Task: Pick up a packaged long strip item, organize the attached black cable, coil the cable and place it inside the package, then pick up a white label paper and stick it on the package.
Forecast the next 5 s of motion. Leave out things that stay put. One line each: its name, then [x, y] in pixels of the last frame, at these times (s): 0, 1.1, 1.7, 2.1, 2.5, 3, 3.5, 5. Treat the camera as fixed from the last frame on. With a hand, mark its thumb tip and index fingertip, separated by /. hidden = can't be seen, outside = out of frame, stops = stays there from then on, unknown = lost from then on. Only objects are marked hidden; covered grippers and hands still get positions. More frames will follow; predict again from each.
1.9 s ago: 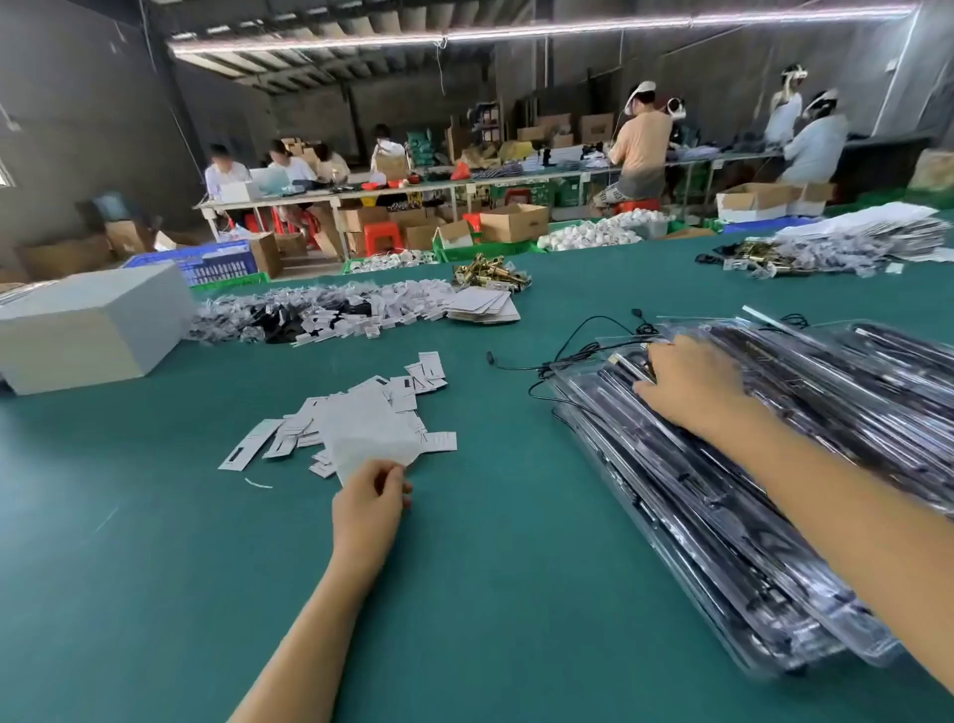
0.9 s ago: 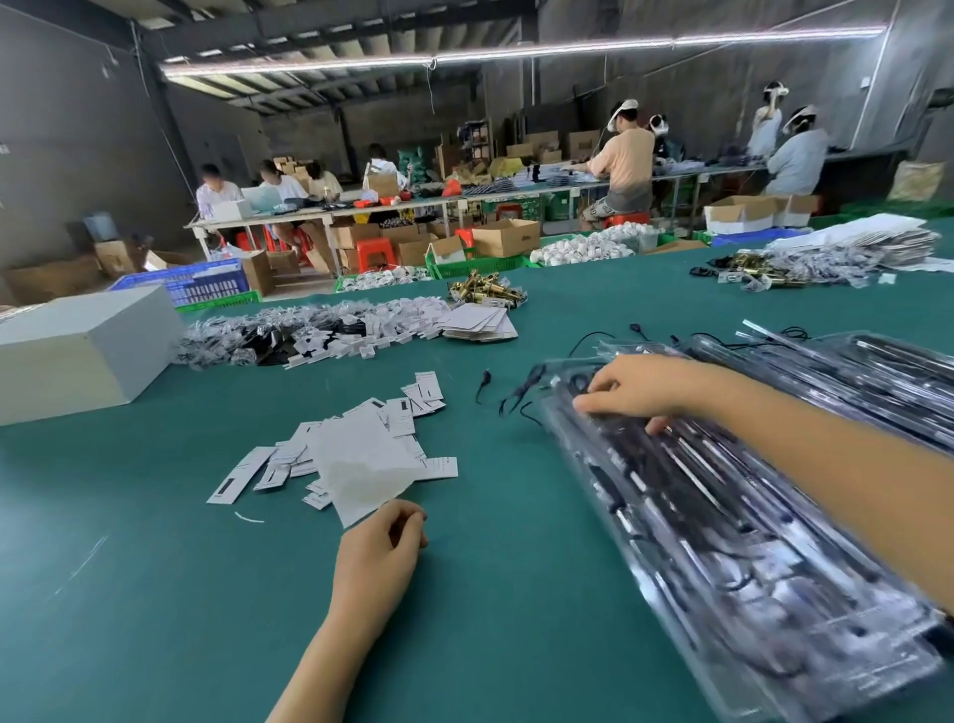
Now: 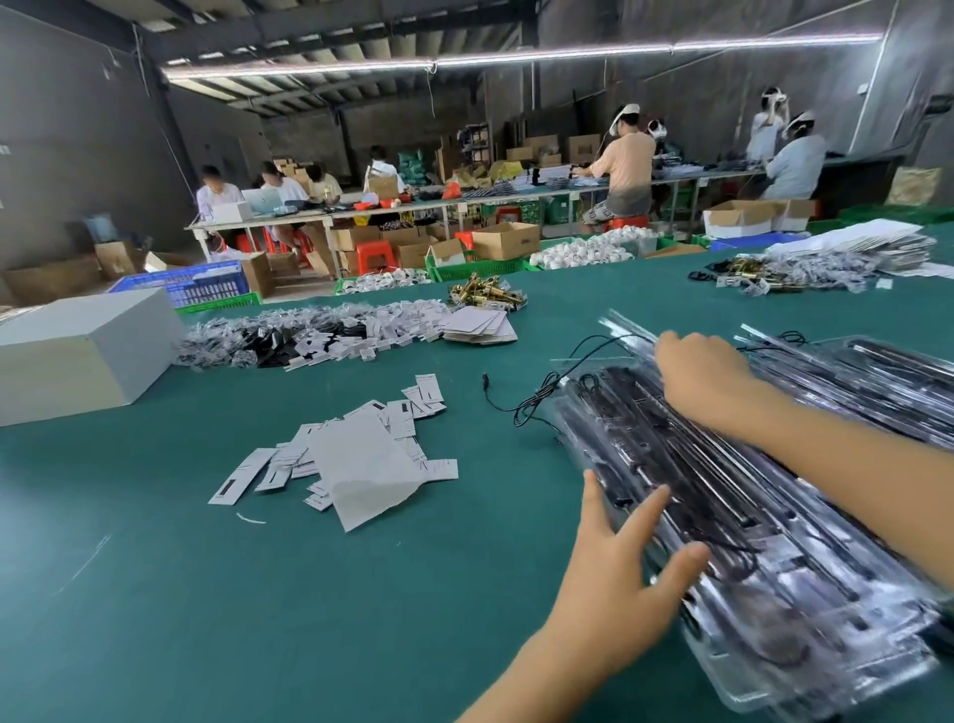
clear plastic package of long black strips: [753, 455] [500, 388] [441, 394] [457, 420] [476, 417] [493, 401] stops
black USB cable: [537, 398] [256, 540] [262, 558] [318, 549] [399, 535] [441, 518] [456, 474] [435, 471]
left hand: [714, 555]/[672, 480] [360, 462]/[325, 432] [355, 476]/[304, 458] [404, 472]/[377, 452] [472, 512]/[449, 525] [439, 549]/[412, 548] [452, 500]/[458, 500] [400, 509]/[415, 493]
right hand: [688, 367]/[678, 353] [477, 404]/[443, 388] [475, 431]/[449, 417] [449, 453]/[450, 474] [450, 470]/[461, 471] [487, 458]/[487, 449] [446, 465]/[454, 489] [489, 473]/[491, 478]

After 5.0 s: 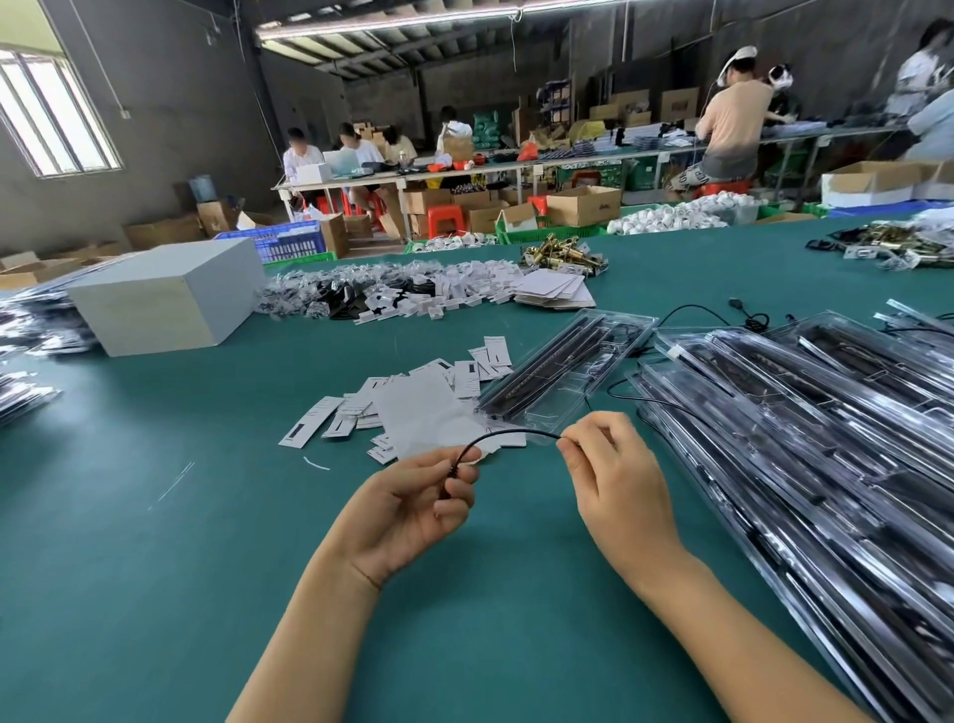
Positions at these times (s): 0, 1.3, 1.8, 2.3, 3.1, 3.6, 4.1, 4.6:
black USB cable: [514, 434] [547, 466] [552, 449] [577, 441] [603, 437] [620, 434] [577, 453] [579, 452]
left hand: [469, 473]/[484, 457] [438, 424]/[458, 407] [498, 394]/[496, 413] [543, 437]/[561, 434] [554, 474]/[599, 439] [559, 456]/[570, 447] [519, 433]/[501, 447] [529, 443]/[547, 416]
right hand: [565, 445]/[568, 451] [561, 471]/[571, 480] [562, 451]/[570, 468] [581, 425]/[561, 425] [585, 425]/[576, 442] [628, 415]/[614, 419] [578, 432]/[566, 443] [579, 432]/[569, 443]

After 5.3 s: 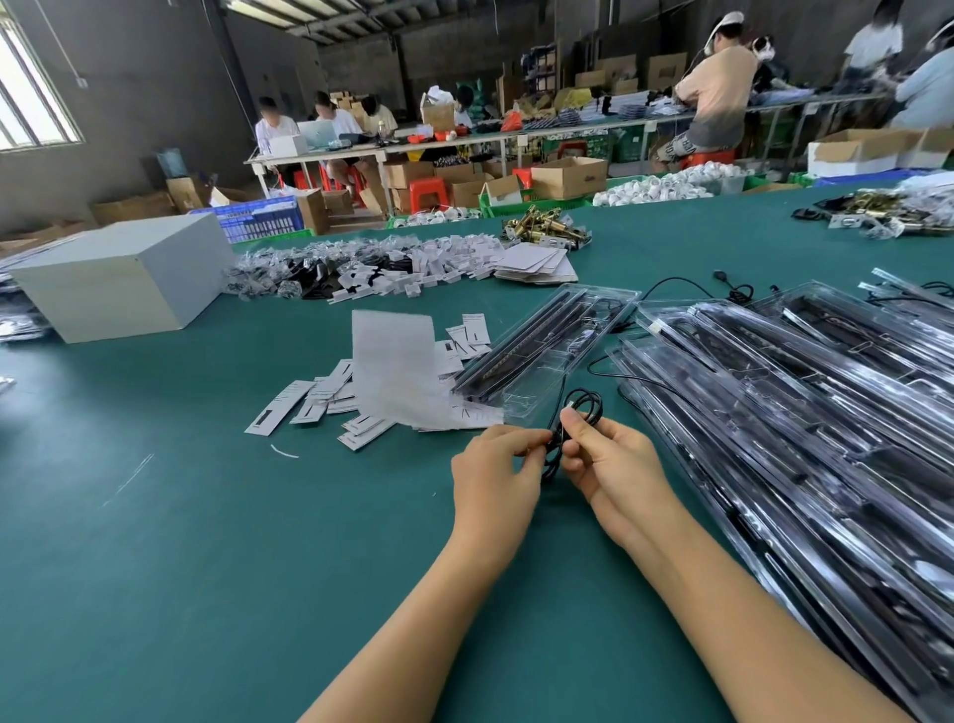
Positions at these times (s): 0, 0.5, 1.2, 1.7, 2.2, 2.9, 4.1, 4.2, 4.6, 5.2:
clear plastic package of long black strips: [547, 349] [547, 349] [551, 348] [531, 357] [480, 374] [469, 383] [500, 377] [500, 378] [506, 386] [506, 387]
black USB cable: [569, 429] [565, 423] [595, 423] [629, 401] [599, 411] [535, 443] [575, 418] [576, 417] [576, 414] [549, 435]
left hand: [539, 444]/[555, 429] [549, 448]/[562, 438] [536, 431]/[531, 391] [442, 456]/[462, 439] [473, 422]/[480, 449] [515, 460]/[527, 436] [525, 443]/[500, 445] [521, 465]/[495, 472] [520, 455]/[503, 474] [517, 449]/[500, 471]
right hand: [559, 411]/[562, 420] [555, 423]/[555, 426] [591, 400]/[593, 440] [628, 381]/[619, 397] [596, 386]/[593, 399] [522, 424]/[520, 441] [573, 402]/[569, 400] [574, 399]/[566, 397] [574, 394]/[562, 396] [554, 414]/[568, 441]

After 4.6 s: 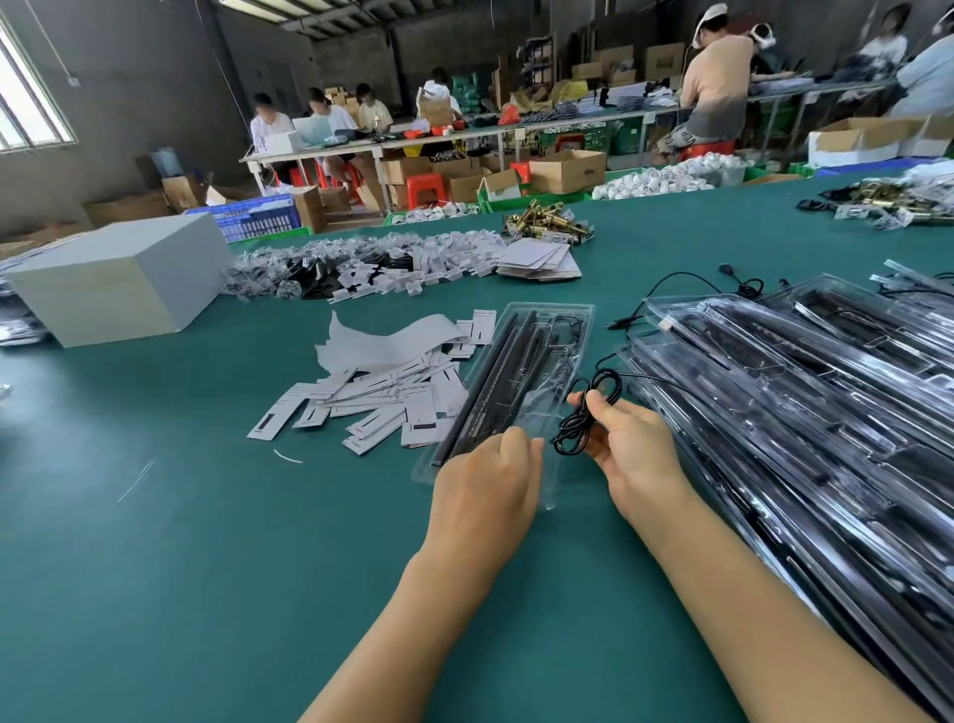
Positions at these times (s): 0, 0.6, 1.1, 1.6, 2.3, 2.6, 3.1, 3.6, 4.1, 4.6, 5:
black USB cable: [586, 414] [559, 436] [551, 436] [548, 438] [546, 427] [542, 428] [541, 427] [541, 436] [542, 436] [529, 443] [522, 449]
left hand: [531, 458]/[514, 479] [527, 452]/[510, 475] [513, 420]/[500, 459] [521, 418]/[508, 451] [540, 463]/[520, 486] [536, 450]/[519, 478] [530, 430]/[518, 466] [526, 431]/[514, 465] [529, 434]/[514, 467] [479, 405]/[479, 427] [370, 441]/[360, 436]
right hand: [584, 394]/[571, 396] [563, 414]/[578, 442] [563, 411]/[563, 449] [546, 412]/[572, 417] [549, 430]/[552, 439] [551, 436]/[555, 434] [547, 429]/[548, 421] [520, 442]/[530, 448] [514, 465]/[516, 436] [514, 446]/[524, 420] [541, 432]/[521, 423]

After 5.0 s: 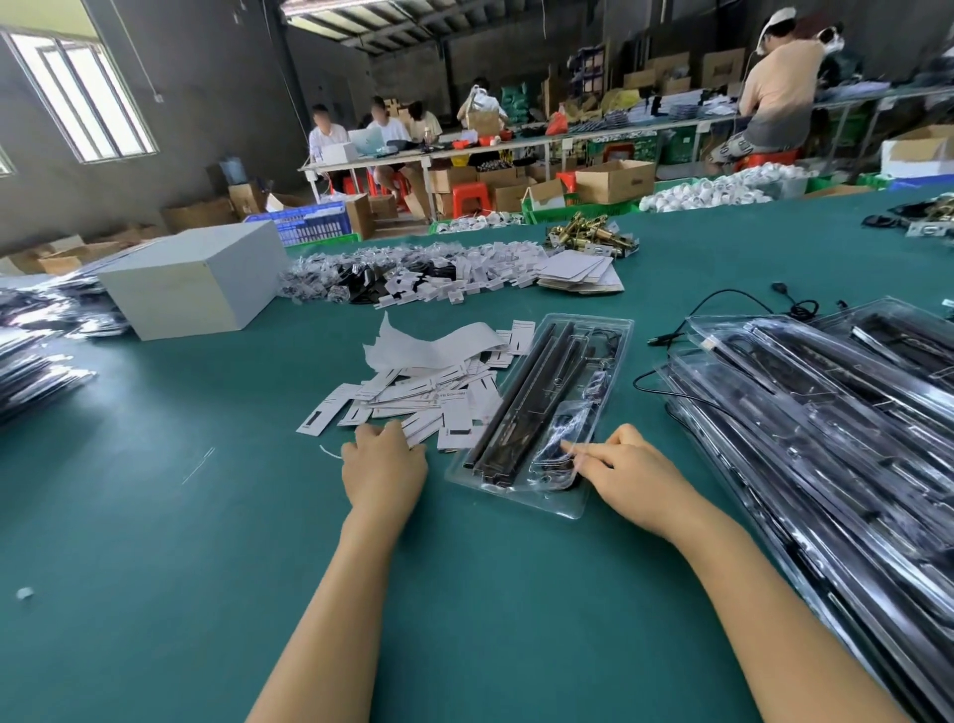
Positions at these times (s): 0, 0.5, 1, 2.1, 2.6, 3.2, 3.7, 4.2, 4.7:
small white label card: [419, 422] [406, 425] [592, 468] [583, 499] [591, 491] [591, 489] [589, 454] [581, 448] [575, 449]
left hand: [408, 443]/[399, 438] [375, 444]/[377, 418] [538, 489]/[529, 471] [569, 555]/[566, 534] [620, 545]/[583, 487] [618, 544]/[581, 498] [620, 545]/[589, 477] [618, 553]/[571, 465] [624, 557]/[586, 466]
right hand: [574, 445]/[555, 435] [591, 444]/[550, 435] [589, 430]/[593, 462] [584, 473]/[557, 441] [585, 472]/[557, 440] [586, 471]/[556, 448] [604, 429]/[627, 422] [609, 427]/[612, 422] [591, 440]/[594, 426]

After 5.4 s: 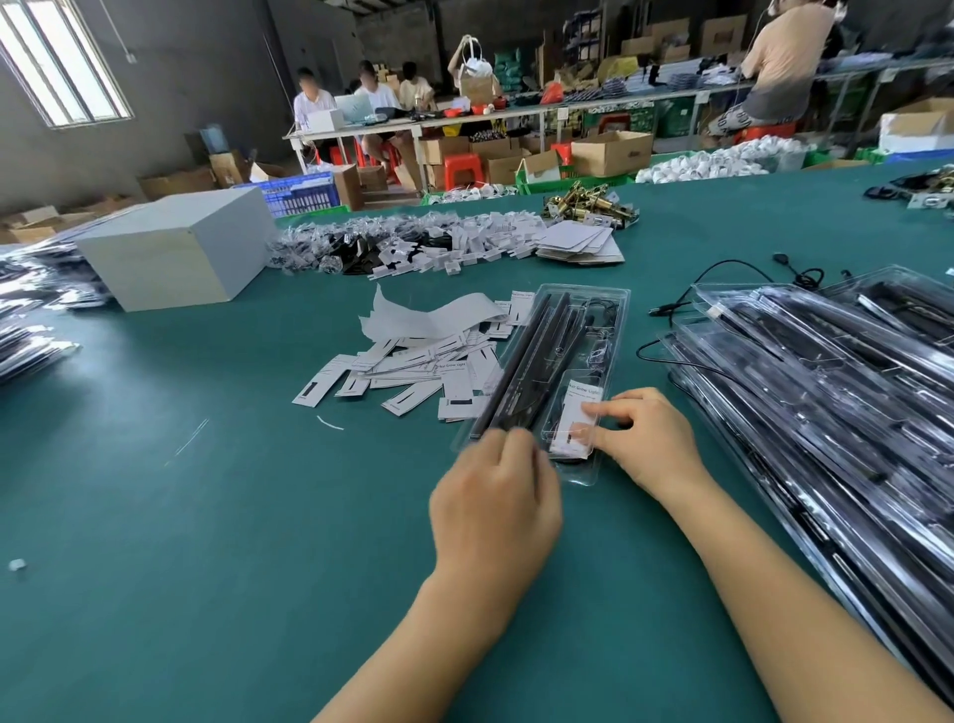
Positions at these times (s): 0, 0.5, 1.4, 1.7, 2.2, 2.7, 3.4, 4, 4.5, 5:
clear plastic package of long black strips: [553, 370] [553, 370] [544, 366] [557, 354] [416, 261] [415, 273] [410, 269] [446, 351] [462, 351] [477, 348]
black USB cable: [562, 420] [562, 420] [562, 420] [578, 403] [547, 376] [549, 377] [550, 377] [530, 389] [530, 390] [543, 402]
small white label card: [577, 419] [578, 417] [584, 403] [596, 382] [557, 344] [554, 348] [553, 347] [531, 367] [536, 364] [548, 376]
left hand: [537, 467]/[533, 475] [539, 471]/[554, 453] [532, 485]/[560, 467] [510, 425]/[512, 409] [516, 413]/[514, 382] [528, 423]/[517, 388] [528, 422]/[515, 389] [507, 418]/[506, 403] [497, 420]/[507, 402] [503, 429]/[513, 401]
right hand: [568, 428]/[582, 405] [567, 427]/[608, 416] [566, 447]/[589, 436] [584, 429]/[616, 408] [585, 416]/[584, 386] [581, 413]/[588, 403] [583, 415]/[587, 401] [569, 406]/[597, 389] [600, 405]/[598, 386] [587, 431]/[585, 411]

